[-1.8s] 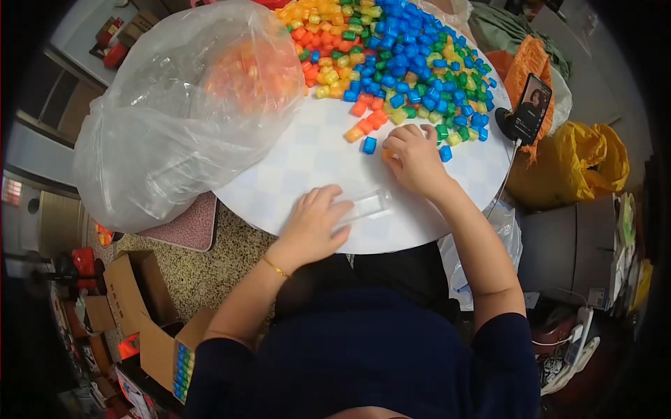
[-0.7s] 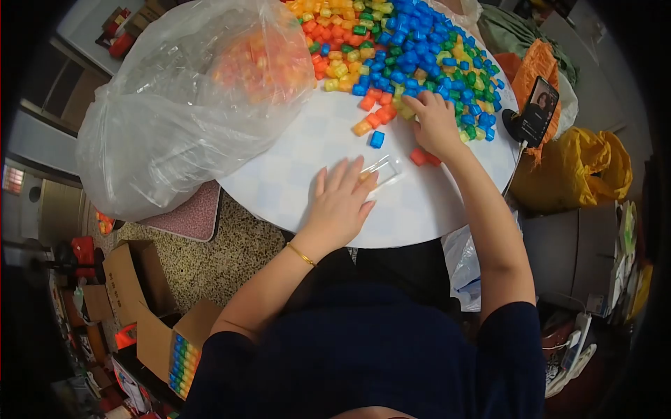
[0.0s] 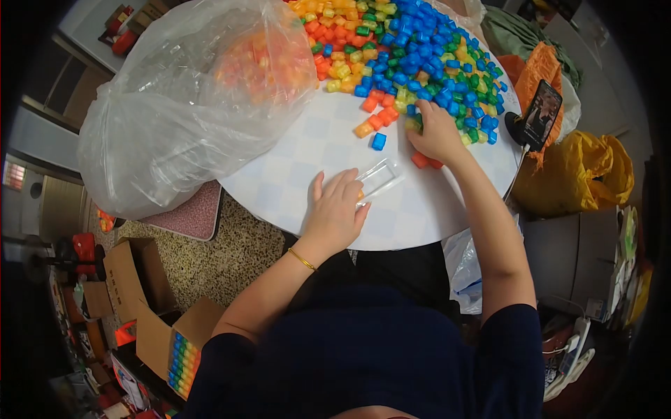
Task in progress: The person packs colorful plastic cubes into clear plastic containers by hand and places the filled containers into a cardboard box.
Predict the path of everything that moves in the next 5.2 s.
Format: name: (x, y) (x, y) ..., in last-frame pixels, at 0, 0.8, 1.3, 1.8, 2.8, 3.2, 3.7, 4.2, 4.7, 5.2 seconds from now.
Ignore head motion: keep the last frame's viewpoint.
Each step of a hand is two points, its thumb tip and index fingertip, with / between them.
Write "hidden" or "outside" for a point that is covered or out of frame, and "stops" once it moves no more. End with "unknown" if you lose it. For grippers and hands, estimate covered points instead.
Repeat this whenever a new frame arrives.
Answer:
clear plastic container: (369, 185) (359, 186) (291, 174) stops
clear plastic container: hidden hidden hidden hidden (355, 207) (361, 213) (352, 201) (351, 191) (357, 191) (361, 193)
orange plastic cube: (360, 194) hidden hidden (278, 182) stops
yellow plastic cube: (411, 125) hidden hidden (287, 173) stops
green plastic cube: (417, 119) (362, 185) (297, 165) stops
blue plastic cube: (379, 141) (332, 149) (303, 155) stops
orange plastic cube: hidden hidden hidden hidden (382, 151) (388, 162) (353, 194) stops
yellow plastic cube: hidden hidden hidden hidden (373, 118) (373, 118) (373, 118) (375, 133) (369, 185) (370, 187)
green plastic cube: hidden hidden hidden hidden hidden hidden hidden hidden (449, 122) (411, 169)
left hand: (365, 210)/(359, 190) (358, 203)/(359, 170) (294, 185)/(292, 155) (224, 114)/(214, 97) (354, 233)/(348, 219) (354, 239)/(352, 222) (356, 216)/(346, 178) (359, 212)/(356, 176) (349, 212)/(351, 195) (351, 204)/(350, 197)
right hand: (412, 128)/(418, 105) (368, 180)/(362, 157) (345, 96)/(347, 76) (397, 154)/(418, 119) (390, 157)/(390, 149) (405, 148)/(410, 144) (358, 202)/(364, 174) (375, 142)/(374, 129) (445, 124)/(448, 122) (408, 176)/(409, 163)

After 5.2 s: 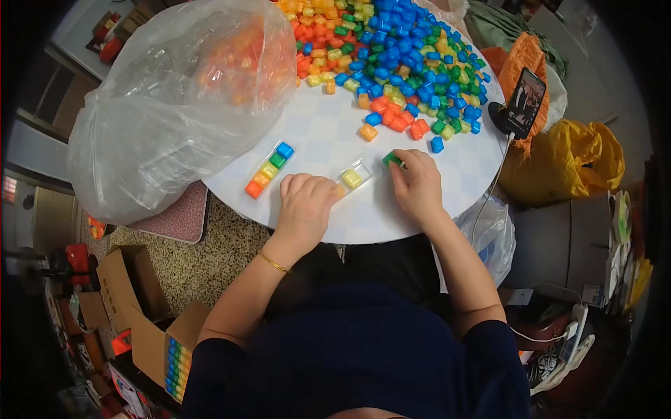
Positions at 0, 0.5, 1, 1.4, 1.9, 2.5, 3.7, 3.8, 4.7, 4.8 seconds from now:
clear plastic container: (342, 185) (345, 189) (349, 184) (326, 187) (258, 176) stops
clear plastic container: hidden hidden hidden hidden hidden hidden (335, 209) (332, 205) (319, 220) (332, 218)
clear plastic container: hidden hidden hidden hidden hidden hidden hidden hidden (313, 185) (337, 139)
red plastic cube: hidden (325, 206) hidden hidden hidden (239, 199) stops
orange plastic cube: (339, 191) (337, 196) hidden hidden hidden (248, 189) stops
yellow plastic cube: (351, 179) (348, 185) (334, 187) (323, 188) (258, 175) stops
green plastic cube: (392, 160) (358, 176) (355, 180) (332, 180) (264, 165) stops
blue plastic cube: (436, 145) (434, 146) (375, 167) (345, 172) (273, 156) stops
left hand: (333, 198)/(331, 190) (334, 190)/(332, 184) (354, 201)/(364, 178) (328, 200)/(330, 174) (269, 185)/(255, 149) (225, 88)/(216, 67) (338, 222)/(332, 194) (336, 222)/(325, 184) (306, 230)/(290, 198) (323, 228)/(303, 196)
right hand: (389, 167)/(390, 155) (434, 148)/(440, 140) (384, 179)/(382, 162) (359, 196)/(360, 168) (355, 120)/(357, 98) (375, 125)/(390, 98) (350, 232)/(343, 218) (349, 223)/(351, 218) (336, 191)/(340, 188) (360, 118)/(372, 108)

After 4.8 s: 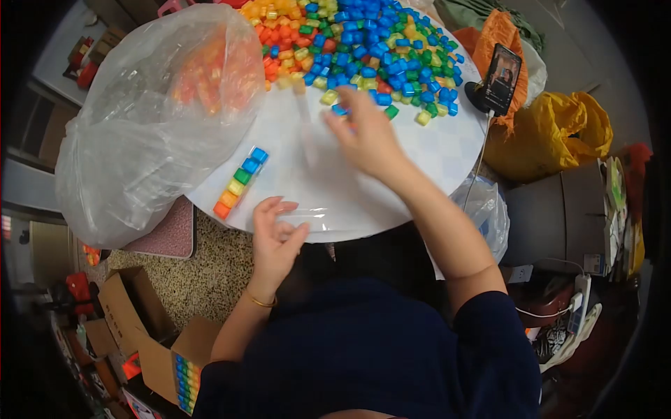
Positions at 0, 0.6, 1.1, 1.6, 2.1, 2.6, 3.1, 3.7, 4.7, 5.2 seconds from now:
clear plastic container: (312, 218) (346, 221) (337, 188) (336, 189) (336, 190) (326, 189) (324, 187) (234, 182) stops
clear plastic container: (311, 138) (296, 109) (296, 109) (296, 109) (296, 109) (296, 109) (296, 109) (295, 160) (326, 203) (315, 187)
red plastic cube: (369, 150) (347, 158) hidden hidden hidden hidden hidden hidden (213, 202) (213, 202)
orange plastic cube: (354, 151) (349, 172) (345, 189) (336, 195) (325, 201) hidden hidden hidden (223, 192) (223, 192)
yellow plastic cube: (423, 118) (423, 118) (423, 121) (424, 123) (412, 149) (328, 187) (281, 185) (234, 183) stops
green plastic cube: (391, 112) (391, 112) (390, 115) (408, 138) (407, 136) (339, 178) (292, 174) (242, 171) stops
blue plastic cube: hidden (344, 133) (344, 133) (344, 133) (344, 133) (344, 133) (339, 173) (249, 160) stops
red plastic cube: hidden hidden hidden hidden hidden hidden hidden hidden (360, 123) (309, 192)
orange plastic cube: hidden hidden hidden hidden hidden (335, 122) (335, 122) (335, 122) (335, 122) (325, 177)
left hand: (305, 229)/(282, 200) (331, 238)/(327, 228) (343, 206)/(341, 178) (330, 195)/(330, 179) (320, 201)/(319, 187) (333, 206)/(321, 168) (337, 201)/(333, 176) (253, 197)/(225, 157) (321, 227)/(316, 210) (321, 204)/(300, 169)
right hand: (328, 115)/(339, 103) (346, 166)/(353, 145) (397, 121)/(392, 103) (423, 128)/(426, 117) (418, 149)/(410, 136) (346, 173)/(351, 149) (350, 179)/(345, 164) (322, 166)/(307, 159) (366, 125)/(362, 119) (322, 177)/(321, 151)

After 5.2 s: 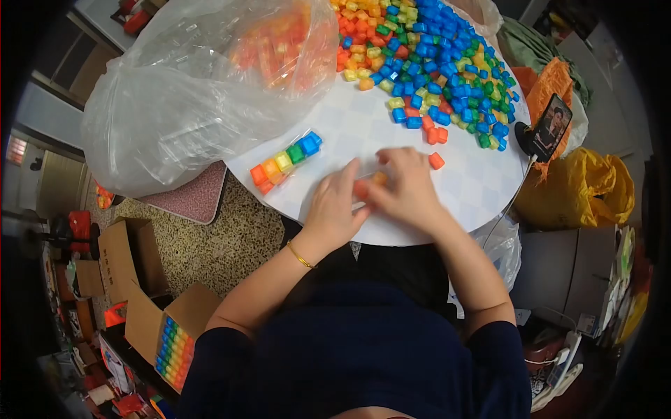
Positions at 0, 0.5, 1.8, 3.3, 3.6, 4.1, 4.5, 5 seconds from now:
clear plastic container: (367, 186) (375, 184) (369, 193) (373, 199) (379, 198) (386, 198) (384, 197) (375, 194)
red plastic cube: (361, 190) hidden (351, 197) (355, 200) (362, 201) (362, 205) hidden hidden
orange plastic cube: (379, 179) (386, 182) (374, 189) hidden (375, 198) (376, 200) hidden hidden
yellow plastic cube: (395, 103) (399, 108) hidden hidden (386, 196) (389, 196) (381, 196) (372, 191)
left hand: (369, 205)/(357, 165) (376, 203)/(380, 171) (353, 203)/(355, 190) (357, 220)/(355, 192) (351, 208)/(354, 193) (340, 211)/(354, 187) (379, 217)/(390, 194) (369, 212)/(377, 193)
right hand: (376, 179)/(383, 154) (403, 114)/(399, 104) (378, 194)/(386, 189) (373, 199)/(378, 190) (382, 199)/(384, 187) (399, 197)/(401, 196) (473, 118)/(477, 113) (460, 125)/(468, 118)

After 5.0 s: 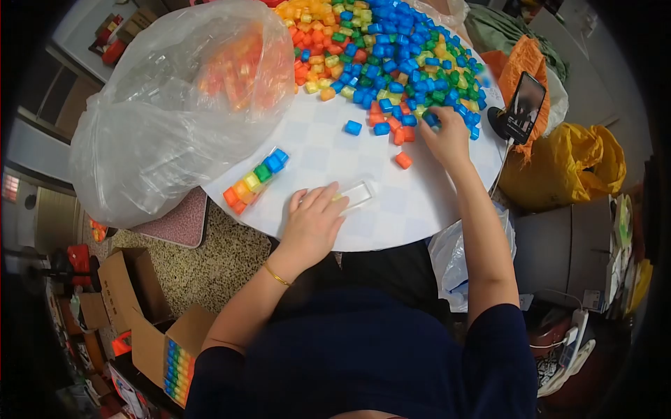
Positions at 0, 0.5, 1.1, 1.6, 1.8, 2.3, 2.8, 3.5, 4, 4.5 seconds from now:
clear plastic container: (342, 202) (341, 203) (342, 205) (343, 203) (341, 204) (357, 204) (248, 181) (303, 210) stops
orange plastic cube: hidden hidden hidden hidden hidden hidden (243, 190) (272, 205) (295, 215) (295, 215)
yellow plastic cube: (338, 199) (337, 201) (339, 202) (339, 202) (339, 204) (294, 193) (247, 181) (303, 211) stops
green plastic cube: hidden (417, 159) (417, 159) (416, 160) (409, 158) (356, 200) (256, 170) (314, 201) stops
blue plastic cube: (431, 119) (454, 170) (424, 142) (419, 152) (420, 155) (349, 154) (263, 160) (323, 194) (319, 188) (319, 188)
left hand: (340, 220)/(344, 200) (338, 223)/(344, 202) (342, 223)/(347, 201) (342, 222)/(348, 201) (344, 224)/(348, 202) (359, 225)/(366, 191) (253, 191)/(234, 159) (308, 224)/(298, 199) (242, 110)/(234, 96) (329, 202)/(324, 159)
right hand: (425, 120)/(433, 112) (448, 173)/(453, 162) (420, 146)/(429, 145) (415, 163)/(417, 144) (405, 165)/(415, 143) (368, 228)/(374, 190) (387, 200)/(387, 185) (392, 198)/(391, 188) (391, 139)/(387, 129) (415, 126)/(415, 121)

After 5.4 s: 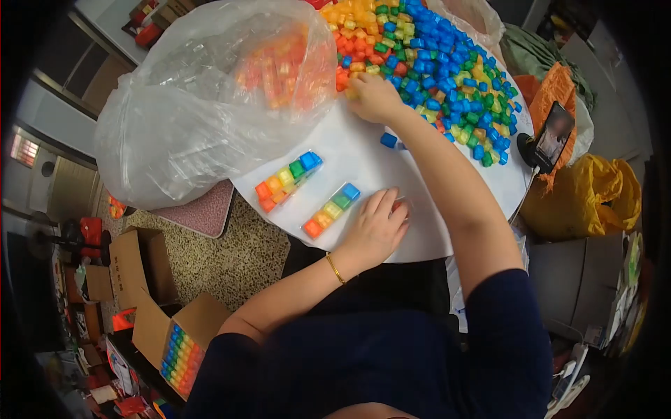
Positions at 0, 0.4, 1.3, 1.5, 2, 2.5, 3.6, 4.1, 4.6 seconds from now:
clear plastic container: (396, 209) (401, 212) (397, 214) (395, 216) (415, 218) (411, 217) (408, 215) stops
orange plastic cube: hidden (386, 129) (396, 212) hidden hidden hidden hidden hidden (399, 226)
yellow plastic cube: hidden hidden hidden hidden (419, 215) (415, 220) (409, 216) (404, 219) (403, 215)
green plastic cube: hidden hidden hidden hidden (492, 157) (422, 209) (420, 210) stops
blue plastic cube: hidden hidden hidden hidden (430, 172) (430, 172) (430, 204) (424, 210) (426, 208)
left hand: (403, 225)/(404, 207) (404, 230)/(403, 208) (400, 233)/(405, 206) (402, 234)/(407, 209) (402, 242)/(407, 217) (411, 235)/(418, 201) (394, 224)/(393, 215) (387, 242)/(398, 221) (391, 244)/(393, 193)
right hand: (354, 106)/(349, 84) (399, 154)/(388, 131) (405, 140)/(408, 137) (400, 141)/(400, 139) (493, 154)/(500, 149) (428, 210)/(428, 210) (434, 207)/(440, 207) (433, 209)/(441, 206) (397, 232)/(403, 220)

